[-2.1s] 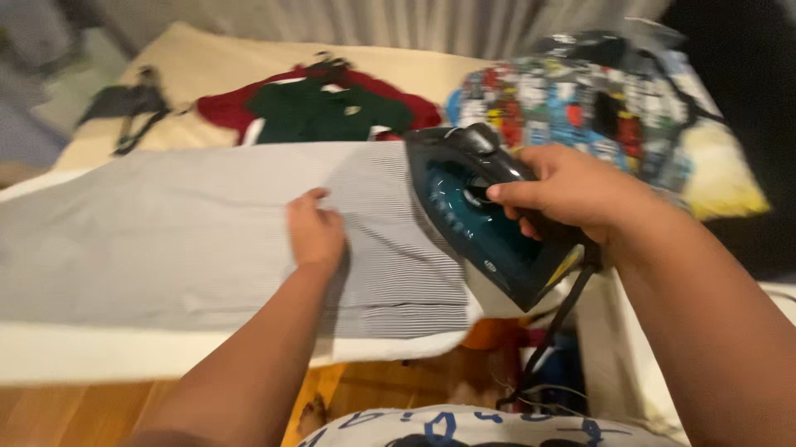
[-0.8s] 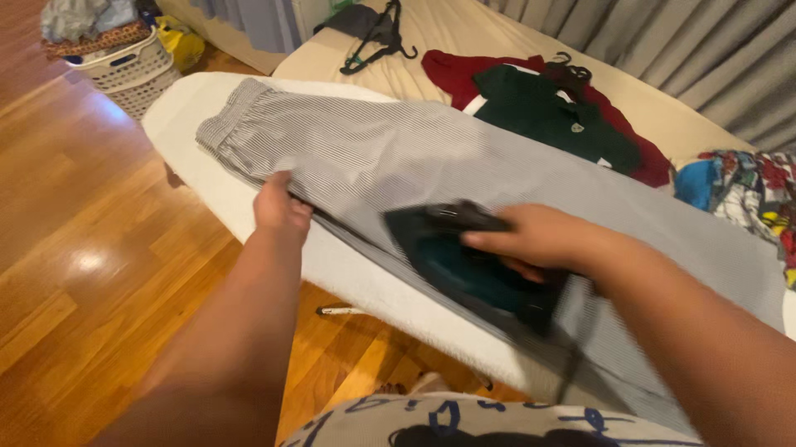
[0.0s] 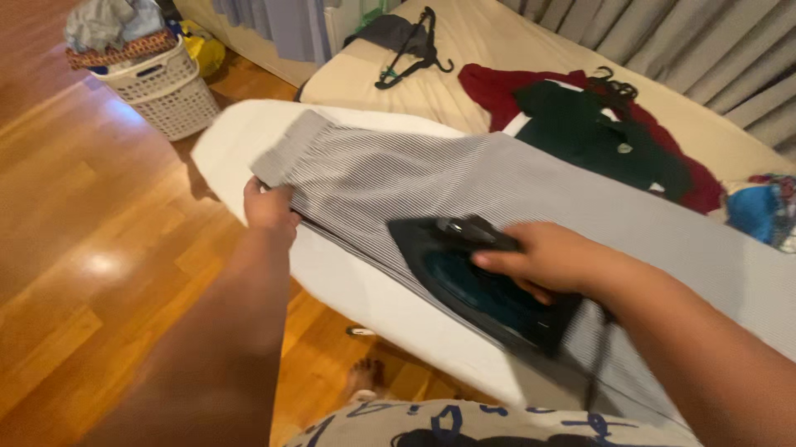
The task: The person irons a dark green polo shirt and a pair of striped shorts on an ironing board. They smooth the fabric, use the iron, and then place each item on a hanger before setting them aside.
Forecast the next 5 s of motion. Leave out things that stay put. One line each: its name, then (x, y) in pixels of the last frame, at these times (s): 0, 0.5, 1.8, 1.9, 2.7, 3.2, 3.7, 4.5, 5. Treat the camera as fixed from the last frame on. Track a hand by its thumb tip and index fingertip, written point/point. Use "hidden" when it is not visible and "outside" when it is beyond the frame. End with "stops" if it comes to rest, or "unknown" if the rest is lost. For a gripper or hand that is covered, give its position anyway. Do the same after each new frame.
teal and black iron: (488, 281) (474, 281) (617, 322) (691, 368) outside outside (727, 361) (699, 369) (459, 213)
grey striped shorts: (529, 230) (540, 247) (424, 226) (424, 226) (424, 226) (459, 230) (445, 242) stops
left hand: (288, 191)/(265, 176) (320, 160)/(280, 164) (485, 250)/(497, 214) (509, 286)/(526, 251) (624, 412)/(623, 394) outside (548, 208)/(556, 194) (445, 204)/(439, 176) (353, 198)/(344, 171)
right hand: (475, 261)/(502, 275) (466, 267)/(491, 280) (634, 300)/(643, 329) (714, 340)/(715, 374) outside outside (738, 335)/(732, 347) (693, 343)/(710, 370) (450, 196)/(474, 212)

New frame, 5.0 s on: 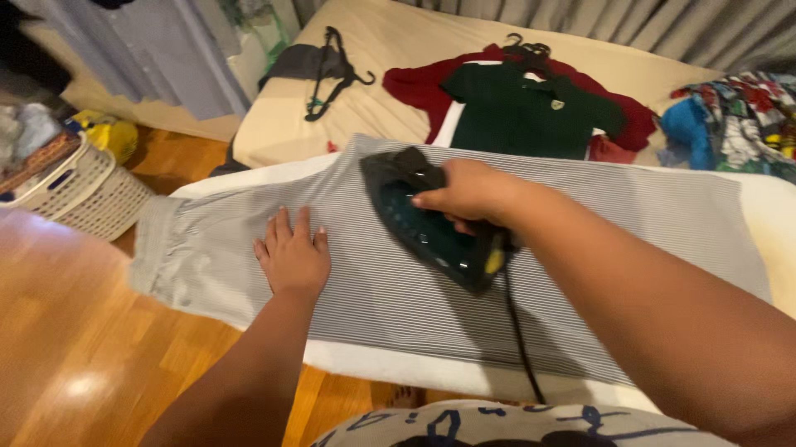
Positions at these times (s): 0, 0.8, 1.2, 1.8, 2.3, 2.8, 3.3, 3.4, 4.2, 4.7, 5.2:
teal and black iron: (430, 217) (308, 266) (507, 273) outside outside outside stops
grey striped shorts: (423, 261) (423, 261) (423, 261) (423, 261) (453, 249) (455, 271) (500, 274) (499, 270) (502, 132) (474, 236) (441, 230)
left hand: (320, 231)/(303, 207) (219, 269)/(181, 259) (374, 229)/(362, 194) (588, 256)/(591, 223) (580, 202)/(567, 168) (537, 227)/(533, 202) (320, 237)/(316, 210) (318, 232)/(315, 222) (239, 188)/(247, 170) (377, 323)/(385, 278) (487, 252)/(478, 224)
right hand: (416, 203)/(444, 211) (291, 261)/(316, 248) (500, 263)/(524, 260) outside outside (620, 236)/(606, 219) (788, 211)/(779, 190) (780, 200)/(787, 176) (726, 221)/(739, 211) (698, 309)/(703, 301) (674, 270)/(726, 276)

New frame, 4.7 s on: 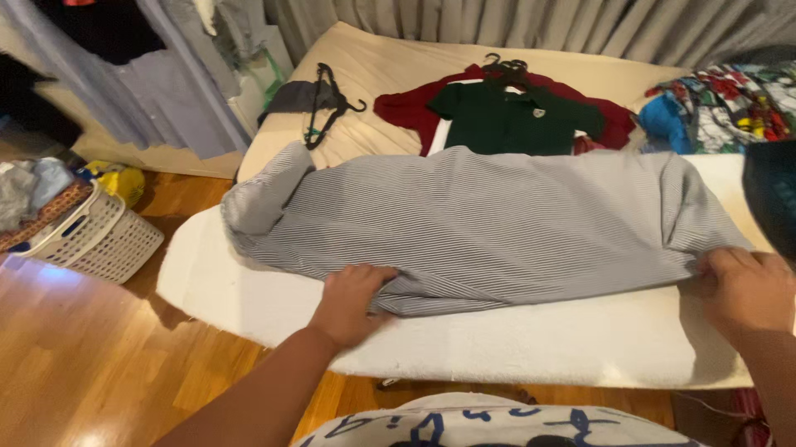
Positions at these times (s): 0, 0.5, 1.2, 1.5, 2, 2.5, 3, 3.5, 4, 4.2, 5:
teal and black iron: (774, 192) (774, 192) (774, 192) (774, 192) (774, 192) (774, 192) (774, 192) (774, 192) (774, 192) (774, 192) outside
grey striped shorts: (473, 230) (436, 227) (462, 218) (475, 211) (464, 214) (477, 211) (471, 233) (474, 230) (486, 254) (509, 254) (457, 225)
left hand: (388, 323)/(391, 279) (486, 242)/(475, 218) (661, 311)/(649, 300) (666, 313)/(649, 305) (655, 275)/(650, 276) (657, 271)/(657, 254) (593, 168)/(585, 152) (569, 138)/(561, 137) (589, 178)/(578, 172) (648, 158)/(642, 134) (577, 232)/(580, 215)
right hand: (704, 280)/(708, 271) (672, 242)/(725, 243) (699, 318)/(704, 328) (758, 280)/(748, 280) (713, 307)/(712, 298) (759, 308)/(750, 300) (742, 306)/(738, 301) (752, 302)/(739, 297) (727, 310)/(736, 309) (748, 311)/(772, 283) outside

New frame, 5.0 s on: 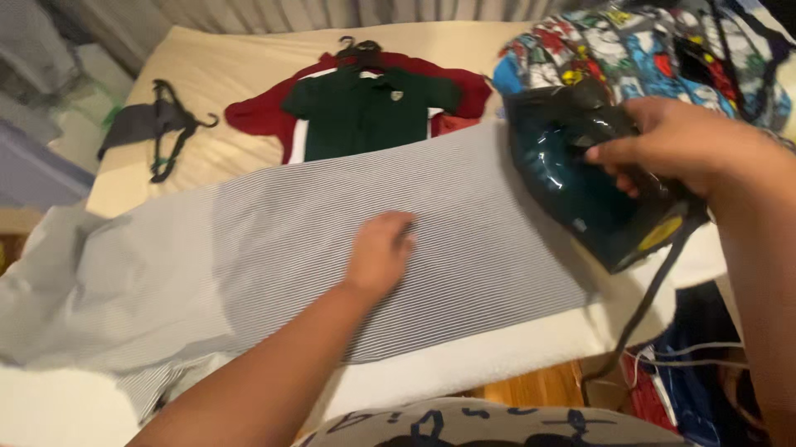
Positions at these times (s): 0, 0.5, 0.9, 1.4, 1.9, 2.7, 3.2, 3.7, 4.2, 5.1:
teal and black iron: (597, 174) (362, 272) (360, 284) (366, 287) (255, 363) (251, 357) (275, 318) (208, 326) (263, 323) (449, 243)
grey striped shorts: (286, 261) (323, 262) (297, 250) (298, 258) (316, 239) (298, 253) (289, 235) (269, 274) stops
left hand: (413, 238)/(413, 220) (178, 317)/(146, 301) (192, 362)/(160, 347) (137, 417)/(121, 411) (158, 412)/(149, 408) (58, 317)/(60, 327) (50, 298)/(50, 290) (181, 338)/(173, 347) (173, 364)/(126, 341) (292, 317)/(273, 280)
right hand: (590, 160)/(601, 149) (333, 258)/(355, 250) (332, 271)/(355, 263) (333, 278)/(358, 273) (191, 386)/(220, 360) (214, 359)/(236, 336) (253, 305)/(285, 298) (174, 313)/(218, 301) (225, 310)/(260, 300) (424, 207)/(454, 223)

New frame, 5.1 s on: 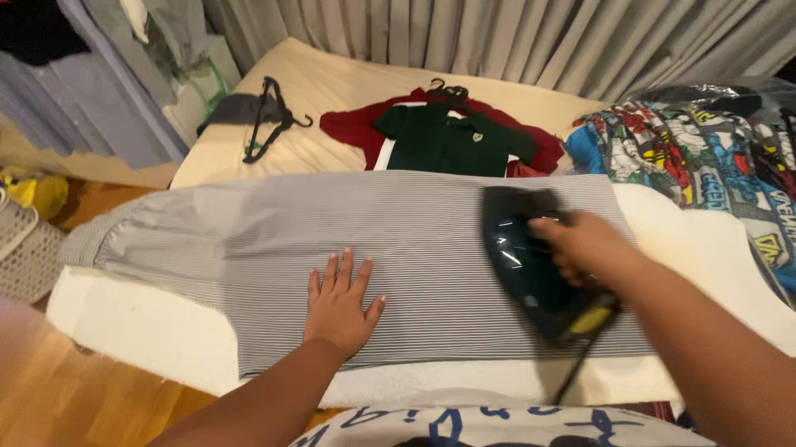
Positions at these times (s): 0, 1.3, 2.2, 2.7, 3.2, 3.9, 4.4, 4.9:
teal and black iron: (547, 263) (515, 328) (378, 330) (586, 297) (734, 267) (716, 250) (730, 230) hidden
grey striped shorts: (354, 267) (354, 267) (381, 244) (388, 255) stops
left hand: (382, 297)/(368, 260) (340, 315)/(323, 284) (226, 347)/(205, 357) (415, 278)/(400, 245) (601, 301)/(591, 262) (590, 301)/(580, 264) (423, 306)/(410, 273) (239, 384)/(220, 352)
right hand: (533, 225)/(553, 247) (497, 328)/(499, 309) (342, 327)/(369, 311) (555, 279)/(574, 272) (713, 229)/(739, 267) (714, 209)/(722, 217) (576, 212)/(570, 199) (316, 330)/(312, 315)

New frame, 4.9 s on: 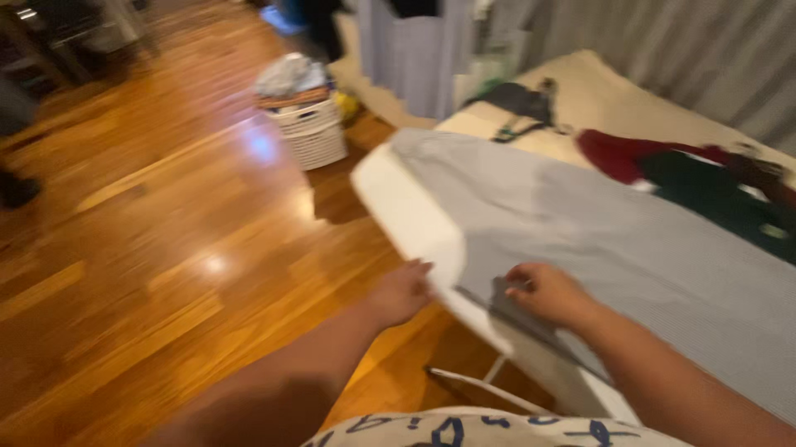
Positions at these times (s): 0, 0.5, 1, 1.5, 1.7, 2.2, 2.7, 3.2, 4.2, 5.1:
grey striped shorts: (603, 248) (603, 248) (548, 197) (560, 215) (526, 232) stops
black plastic hanger: (535, 112) (535, 112) (535, 112) (535, 112) (535, 112) (535, 112) (535, 103) (542, 107) (462, 126) (475, 154)
left hand: (432, 292)/(428, 262) (389, 197)/(394, 193) (397, 154)/(406, 161) (436, 136)/(444, 147) (457, 126)/(463, 139) (484, 131)/(485, 142) (502, 150)/(499, 157) (517, 153)/(526, 156) (448, 136)/(451, 139) (479, 164)/(481, 175)
right hand: (511, 292)/(509, 279) (458, 199)/(464, 176) (441, 164)/(455, 149) (444, 135)/(458, 153) (455, 137)/(463, 140) (464, 127)/(477, 137) (489, 132)/(491, 138) (513, 132)/(514, 141) (438, 200)/(432, 214) (443, 202)/(446, 217)

